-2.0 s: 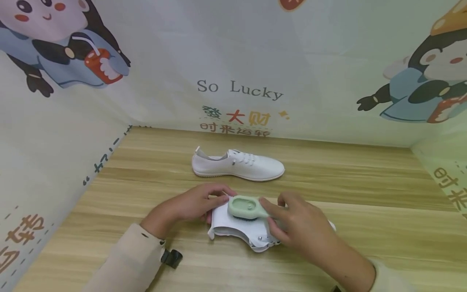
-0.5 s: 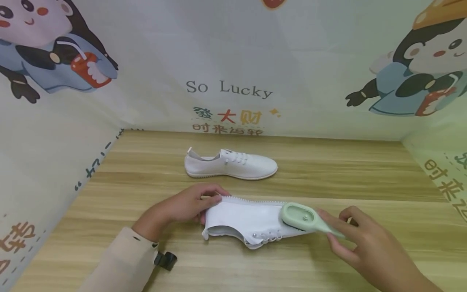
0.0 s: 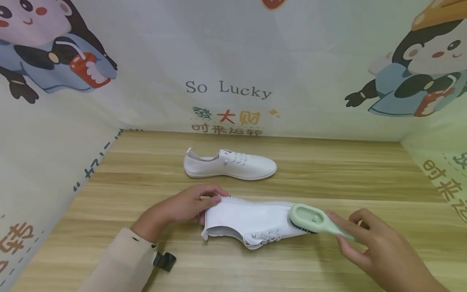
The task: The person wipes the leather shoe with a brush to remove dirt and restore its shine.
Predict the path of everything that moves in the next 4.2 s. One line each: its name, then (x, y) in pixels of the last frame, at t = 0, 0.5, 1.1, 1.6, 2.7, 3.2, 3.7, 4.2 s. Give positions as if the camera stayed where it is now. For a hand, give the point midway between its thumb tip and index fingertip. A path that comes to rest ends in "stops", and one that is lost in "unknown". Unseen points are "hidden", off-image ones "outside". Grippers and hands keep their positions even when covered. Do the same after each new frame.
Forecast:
white leather shoe: (261, 222) (262, 219) (265, 212) (270, 205) (314, 185) (329, 180) (335, 176) (340, 172)
light green shoe brush: (320, 221) (314, 216) (289, 220) (291, 221) (296, 240) (297, 242) stops
left hand: (220, 195) (222, 194) (219, 190) (223, 202) (263, 199) (277, 193) (284, 189) (291, 184)
right hand: (318, 220) (311, 214) (287, 218) (290, 219) (295, 232) (295, 234) stops

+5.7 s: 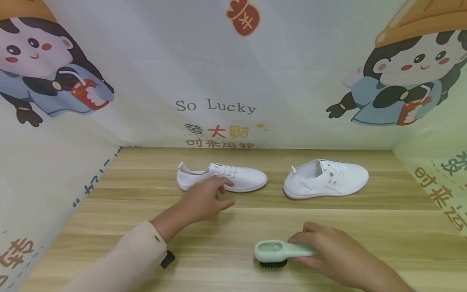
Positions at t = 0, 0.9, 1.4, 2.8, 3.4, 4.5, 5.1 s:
white leather shoe: (223, 176) (224, 178) (224, 182) (253, 221) (255, 223) (259, 220) (259, 221)
light green shoe brush: (283, 251) (285, 251) (286, 250) (277, 237) (277, 229) (239, 220) (260, 221)
left hand: (228, 189) (191, 178) (192, 186) (213, 229) (217, 213) (222, 213) (222, 213)
right hand: (282, 245) (283, 244) (283, 243) (276, 233) (276, 225) (240, 217) (260, 218)

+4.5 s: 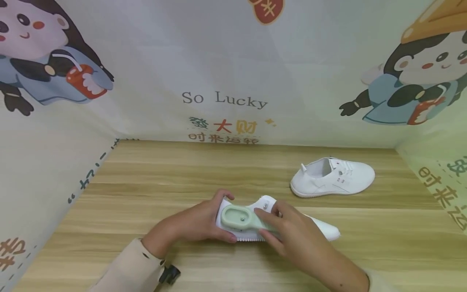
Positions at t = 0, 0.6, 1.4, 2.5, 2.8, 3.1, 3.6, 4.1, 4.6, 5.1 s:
light green shoe brush: (250, 220) (272, 221) (291, 221) (249, 221) (244, 220) (256, 220) (288, 223) (312, 227) (323, 231) (291, 234)
right hand: (250, 216) (272, 218) (289, 218) (251, 218) (246, 218) (257, 219) (286, 220) (312, 227) (321, 231) (290, 231)

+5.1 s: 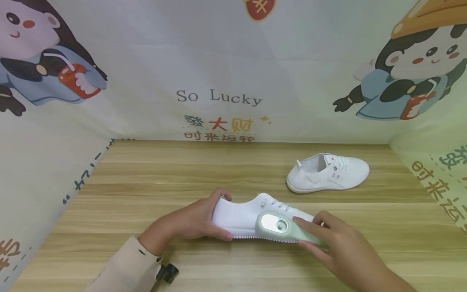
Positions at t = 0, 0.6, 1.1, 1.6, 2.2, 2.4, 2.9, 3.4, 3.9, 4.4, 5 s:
light green shoe brush: (287, 230) (275, 227) (299, 223) (324, 224) (300, 224) (284, 226) (259, 218) (245, 217) (244, 217) (258, 218) (285, 219)
right hand: (286, 226) (273, 223) (299, 223) (321, 224) (300, 223) (283, 222) (260, 215) (247, 214) (246, 214) (258, 214) (285, 217)

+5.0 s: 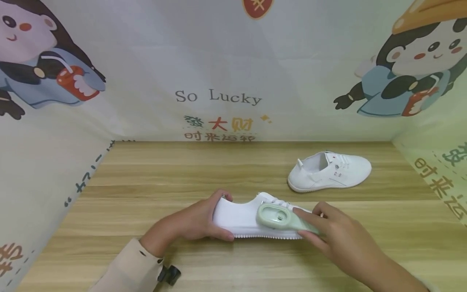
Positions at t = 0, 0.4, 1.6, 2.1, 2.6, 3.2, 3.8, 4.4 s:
light green shoe brush: (287, 219) (303, 220) (257, 219) (253, 219) (276, 220) (303, 220) (282, 223) (255, 216)
right hand: (287, 217) (301, 218) (257, 217) (254, 217) (275, 218) (301, 219) (281, 219) (255, 214)

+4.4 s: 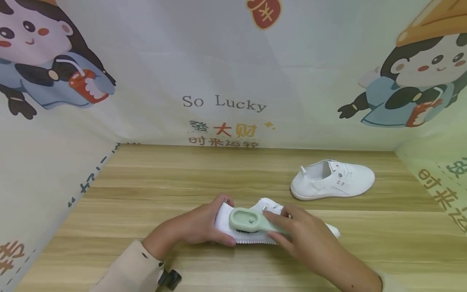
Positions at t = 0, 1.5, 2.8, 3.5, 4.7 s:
light green shoe brush: (258, 221) (281, 225) (316, 223) (297, 223) (279, 223)
right hand: (258, 219) (280, 222) (312, 221) (296, 221) (279, 219)

